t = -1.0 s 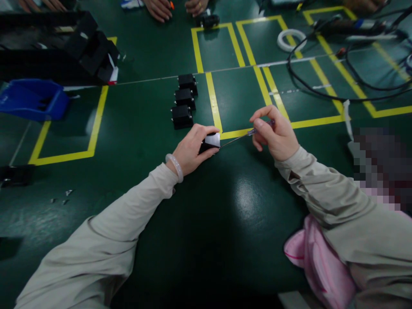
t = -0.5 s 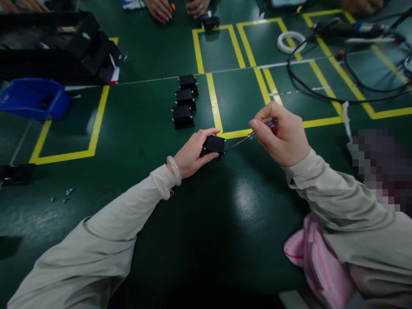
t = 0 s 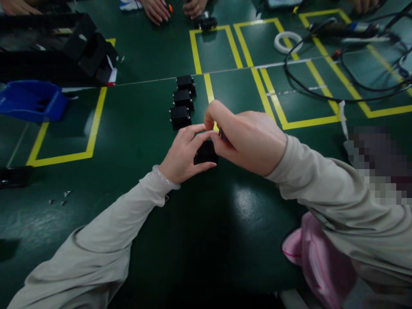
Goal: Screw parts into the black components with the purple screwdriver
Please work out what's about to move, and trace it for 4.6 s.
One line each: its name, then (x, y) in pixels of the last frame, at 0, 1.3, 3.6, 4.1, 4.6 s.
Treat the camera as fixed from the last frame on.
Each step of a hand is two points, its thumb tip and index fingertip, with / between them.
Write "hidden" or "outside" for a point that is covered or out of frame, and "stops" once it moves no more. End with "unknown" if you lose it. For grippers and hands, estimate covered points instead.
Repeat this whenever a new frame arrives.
purple screwdriver: (221, 134) (246, 127) (240, 133) (239, 132) (251, 125)
left hand: (215, 163)/(213, 135) (210, 160)/(208, 159) unknown
right hand: (216, 134)/(204, 125) (253, 117)/(257, 119) (245, 125)/(250, 127) (244, 124)/(250, 126) (248, 116)/(256, 119)

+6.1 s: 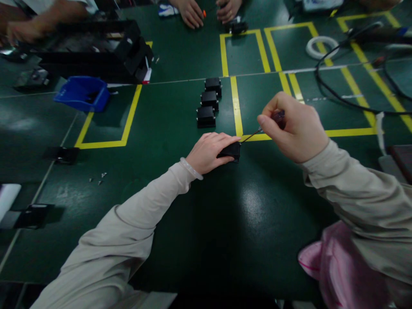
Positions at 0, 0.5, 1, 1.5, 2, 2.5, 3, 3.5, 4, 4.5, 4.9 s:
purple screwdriver: (263, 128) (245, 127) (252, 130) (257, 132) (269, 141) (270, 139) (267, 141) (268, 139) (268, 140) stops
left hand: (233, 158)/(240, 139) (231, 158)/(239, 139) (229, 158)/(231, 144) (226, 161)/(231, 148) (228, 161)/(237, 139) (235, 163)/(235, 146) stops
right hand: (259, 120)/(268, 124) (232, 118)/(244, 115) (248, 125)/(247, 120) (256, 122)/(256, 123) (272, 129)/(275, 138) (274, 128)/(276, 132) (274, 128)/(274, 136) (273, 130)/(276, 132) (273, 128)/(275, 135) (270, 133)/(273, 133) (271, 136)/(273, 141)

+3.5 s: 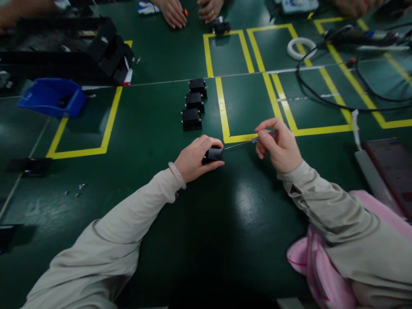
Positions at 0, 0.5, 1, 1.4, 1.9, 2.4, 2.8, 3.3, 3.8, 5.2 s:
right hand: (256, 132)/(259, 133) (255, 130)/(259, 136) (253, 135)/(257, 135) (254, 138)/(257, 143) (259, 134)/(262, 141) (256, 135)/(259, 142) (254, 134)/(259, 139) (255, 135)/(257, 142) (253, 137)/(258, 136) (253, 136)/(261, 135)

